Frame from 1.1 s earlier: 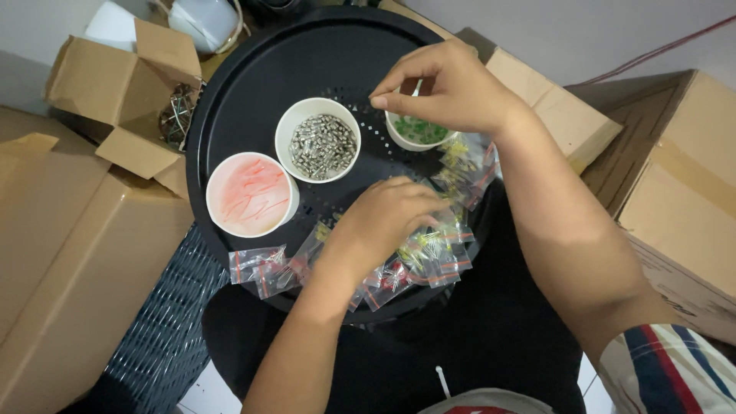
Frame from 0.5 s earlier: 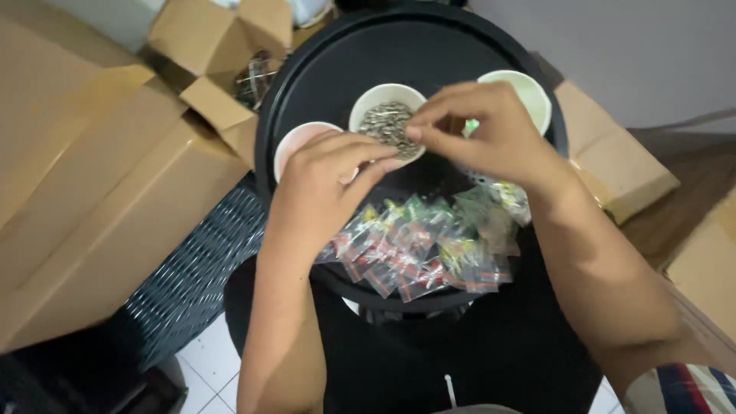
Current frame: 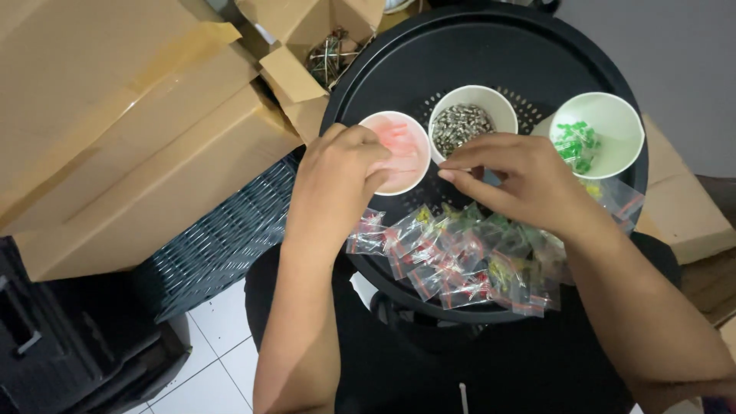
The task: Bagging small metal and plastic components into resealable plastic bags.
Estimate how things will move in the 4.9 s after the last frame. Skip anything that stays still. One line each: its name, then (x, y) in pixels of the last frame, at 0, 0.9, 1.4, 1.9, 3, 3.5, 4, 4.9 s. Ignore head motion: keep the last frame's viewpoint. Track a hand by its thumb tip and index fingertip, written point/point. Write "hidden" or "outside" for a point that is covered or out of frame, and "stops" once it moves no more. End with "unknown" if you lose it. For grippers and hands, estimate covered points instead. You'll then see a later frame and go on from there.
small clear resealable bag with red strip: hidden hidden (374, 157) (430, 158) (546, 146) stops
left hand: (382, 175)/(387, 166) (376, 159)/(379, 164) (387, 155)/(390, 148) (457, 162)/(448, 145) (551, 159)/(548, 112) (549, 165)/(560, 106) (555, 169)/(553, 126) (559, 174)/(561, 121)
right hand: (445, 179)/(439, 172) (447, 172)/(443, 166) (448, 169)/(442, 162) (476, 154)/(471, 143) (563, 159)/(561, 147) (550, 166)/(549, 129) (535, 176)/(547, 143) (549, 157)/(564, 141)

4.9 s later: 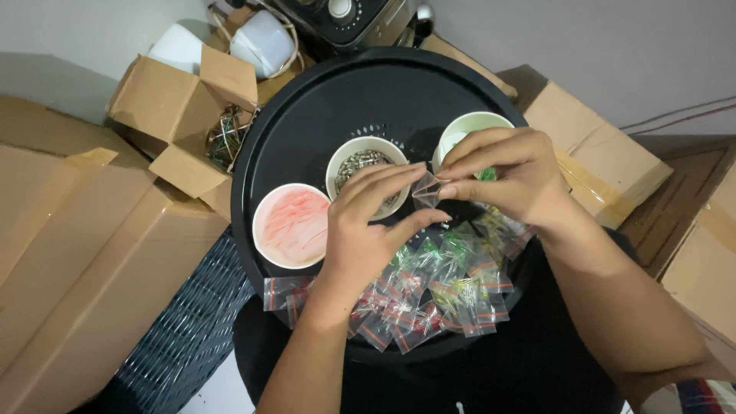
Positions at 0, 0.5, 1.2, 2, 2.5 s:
small clear resealable bag with red strip: (427, 190) (435, 181) (449, 181) (438, 210) (434, 195)
left hand: (445, 212)/(425, 167) (448, 234)/(406, 145) (428, 184)/(440, 192) (436, 197)/(434, 192) (437, 204)/(429, 183)
right hand: (433, 195)/(440, 178) (449, 199)/(459, 174) (468, 205)/(480, 179) (459, 225)/(460, 199) (451, 206)/(443, 177)

